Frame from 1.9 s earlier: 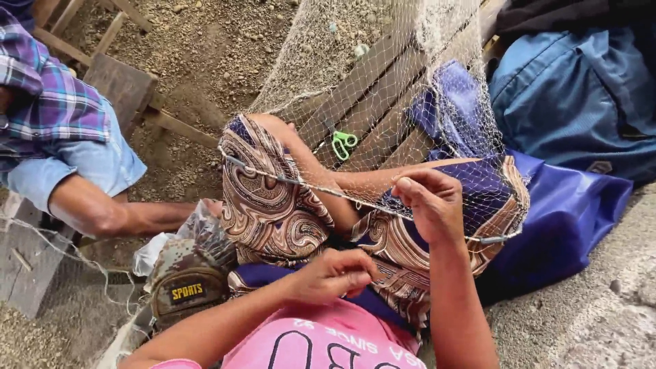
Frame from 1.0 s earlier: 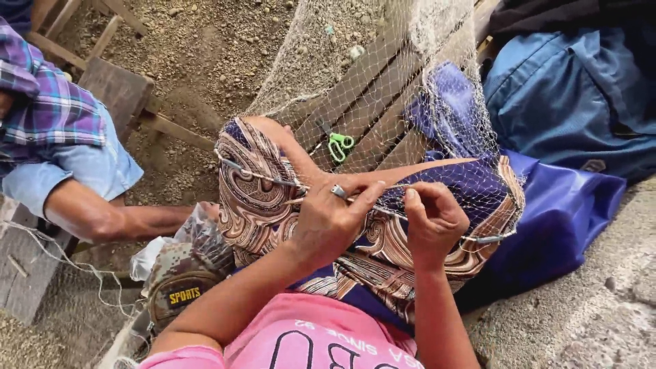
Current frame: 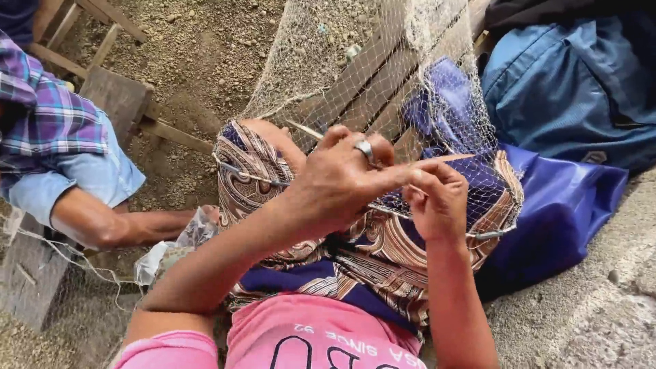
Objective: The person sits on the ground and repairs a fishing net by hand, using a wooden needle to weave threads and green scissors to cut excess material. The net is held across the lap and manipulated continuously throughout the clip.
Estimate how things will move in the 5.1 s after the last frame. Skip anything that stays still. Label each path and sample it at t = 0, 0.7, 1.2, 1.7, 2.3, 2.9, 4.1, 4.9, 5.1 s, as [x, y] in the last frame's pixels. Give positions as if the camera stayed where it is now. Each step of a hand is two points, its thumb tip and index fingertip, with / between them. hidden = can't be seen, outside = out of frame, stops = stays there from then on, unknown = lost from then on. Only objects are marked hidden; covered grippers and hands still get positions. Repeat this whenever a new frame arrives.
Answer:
wooden netting needle: [333, 142] hidden hidden hidden [342, 170] hidden [333, 137] [339, 143] [343, 168]
left hand: [384, 170]/[414, 168] [385, 307]/[401, 312] [381, 308]/[391, 307] [424, 344]/[441, 340] [365, 174]/[375, 167] [413, 177]/[412, 171] [400, 163]/[408, 161] [390, 173]/[404, 175] [404, 217]/[407, 224]
right hand: [408, 172]/[411, 175] [399, 179]/[399, 181] [394, 181]/[394, 183] [407, 180]/[410, 164] [425, 168]/[408, 173] [399, 184]/[393, 193] [431, 177]/[405, 164] [431, 200]/[408, 167] [418, 202]/[403, 171]

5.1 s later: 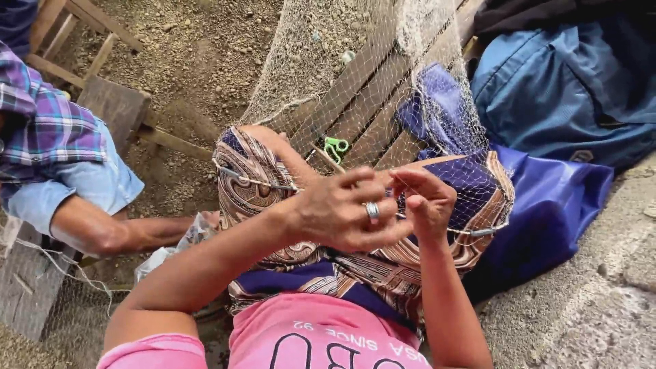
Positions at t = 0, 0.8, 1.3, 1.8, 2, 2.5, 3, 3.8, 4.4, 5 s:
white fishing net: [371, 113] [366, 119] [366, 120] [373, 114] [375, 113] [376, 111] [376, 113] [369, 118] [360, 122] [357, 124]
wooden netting needle: [338, 168] hidden hidden [350, 164] [360, 159] [363, 161] [395, 182] [470, 233] [449, 233] [442, 270]
left hand: [398, 214]/[401, 221] [402, 335]/[412, 339] [401, 305]/[412, 309] [375, 153]/[382, 141] [381, 144]/[389, 131] [385, 143]/[392, 128] [393, 142]/[400, 125] [533, 272]/[550, 262] [520, 268]/[537, 268] [508, 323]/[515, 328]
right hand: [412, 201]/[397, 171] [390, 188]/[387, 189] [394, 172]/[394, 163] [420, 164]/[422, 152] [417, 164]/[419, 152] [403, 167]/[405, 152] [398, 169]/[401, 153] [400, 158]/[405, 144] [396, 127]/[397, 128] [414, 162]/[411, 160]

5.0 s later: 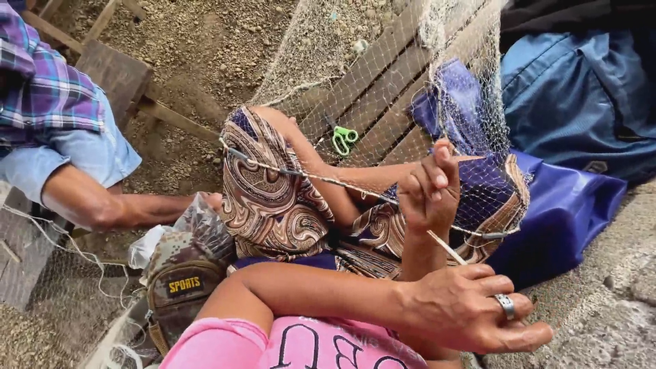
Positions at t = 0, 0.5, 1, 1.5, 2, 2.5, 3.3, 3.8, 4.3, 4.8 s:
white fishing net: [386, 109] [389, 109] [393, 107] [395, 108] [398, 104] [402, 89] [402, 106] [401, 105] [395, 107] [392, 109]
wooden netting needle: [466, 265] [449, 282] [348, 145] [348, 158] [393, 147] [457, 131] [361, 121] [352, 116] [395, 193] [409, 263]
left hand: [534, 324]/[543, 330] [503, 346]/[527, 351] [381, 153]/[398, 135] [370, 163]/[385, 160] [416, 166]/[423, 158] [461, 136]/[471, 125] [344, 111]/[349, 105] [386, 154]/[397, 149] [395, 239]/[393, 249] [382, 305]/[387, 307]
right hand: [443, 153]/[441, 151] [397, 175]/[401, 168] [412, 170]/[406, 168] [411, 174]/[407, 168] [402, 178]/[405, 173] [411, 168]/[412, 169] [414, 162]/[414, 159] [424, 165]/[422, 160] [407, 170]/[405, 168] [399, 174]/[397, 174]

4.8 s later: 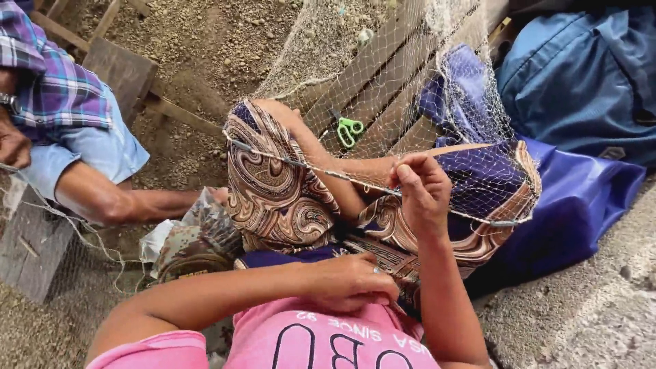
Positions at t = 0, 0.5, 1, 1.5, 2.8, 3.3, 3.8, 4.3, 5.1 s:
white fishing net: [394, 100] [394, 101] [426, 93] [427, 97] [400, 99] [393, 101] [393, 99] [392, 98] [392, 93]
wooden netting needle: [412, 258] [428, 337] [355, 71] [364, 67] [417, 185] [416, 319] [428, 268] [457, 263] [404, 127]
left hand: [385, 300]/[390, 302] [417, 331]/[429, 328] [414, 123]/[410, 121] [397, 122]/[392, 121] [423, 255]/[430, 254] [413, 307]/[420, 311] [420, 273]/[438, 269] [452, 251]/[458, 257] [399, 132]/[413, 118]
right hand: [402, 168]/[400, 168] [410, 167]/[413, 160] [424, 155]/[411, 152] [426, 158]/[411, 153] [424, 159]/[408, 157] [403, 160]/[399, 155] [437, 146]/[446, 121] [428, 137]/[430, 132] [447, 100]/[442, 103]

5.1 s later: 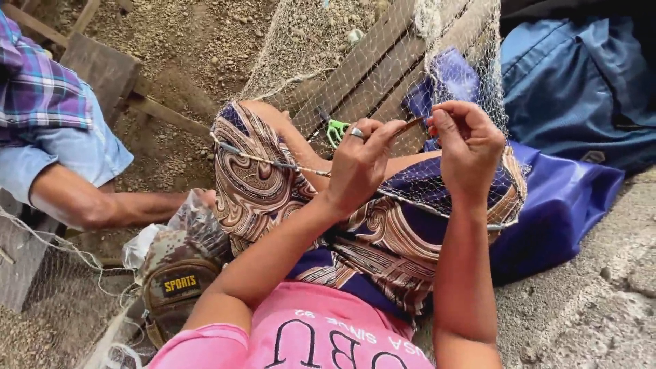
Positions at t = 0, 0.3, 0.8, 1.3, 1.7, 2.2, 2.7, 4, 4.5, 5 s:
white fishing net: [383, 98] [384, 99] [338, 94] [391, 105] [392, 108] [390, 107] [376, 84] [385, 76] stops
wooden netting needle: [395, 132] [403, 132] [392, 106] [360, 59] [388, 45] [380, 27] [481, 141] [501, 156] [487, 156] [489, 177]
green-handled scissors: [335, 130] [335, 130] [335, 130] [335, 130] [335, 130] [335, 130] [335, 130] [335, 130] [323, 137] [263, 93]
left hand: [390, 136]/[404, 123] [402, 136]/[415, 124] [420, 96]/[425, 89] [346, 30]/[349, 18] [377, 55]/[374, 37] [362, 46]/[364, 26] [456, 147]/[468, 133] [305, 120]/[328, 116] [329, 116]/[325, 113] [243, 108]/[249, 102]
right hand: [437, 106]/[433, 109] [436, 110]/[430, 112] [439, 119]/[432, 116] [420, 127]/[422, 125] [421, 120]/[421, 123] [425, 123]/[423, 129] [416, 192]/[433, 146] [481, 167]/[477, 158] [469, 166]/[462, 160] [481, 175]/[484, 157]

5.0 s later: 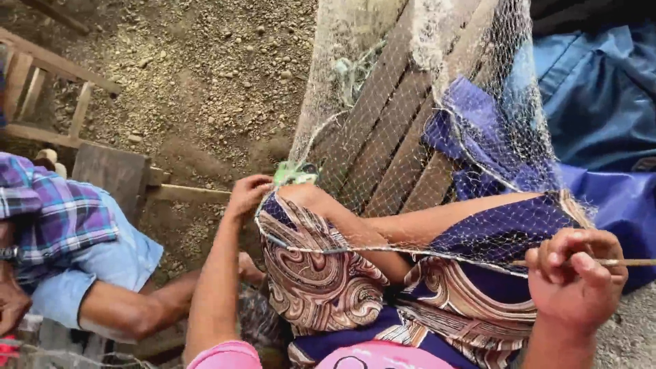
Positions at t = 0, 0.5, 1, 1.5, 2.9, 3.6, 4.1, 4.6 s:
white fishing net: [420, 133] [420, 133] [420, 133] [420, 133] [420, 133] [422, 148] [418, 157] [420, 173]
wooden netting needle: [589, 262] [535, 292] [493, 315] [472, 292] [570, 259] [564, 256] outside [512, 302]
green-handled scissors: [289, 174] [416, 308] [491, 331] [475, 309] [466, 273] [478, 258] [408, 260] [249, 229]
left hand: [269, 188]/[274, 180] [365, 296]/[377, 290] [478, 326]/[482, 305] [467, 316]/[459, 291] [472, 297]/[480, 282] [482, 280]/[485, 272] [411, 281]/[424, 262] [263, 233]/[252, 222]
right hand: [577, 259]/[576, 240] [463, 338]/[446, 287] [479, 322]/[492, 307] [463, 301]/[482, 289] [533, 243]/[537, 226] [530, 236]/[524, 224] [617, 262]/[620, 250] [484, 284]/[480, 264]

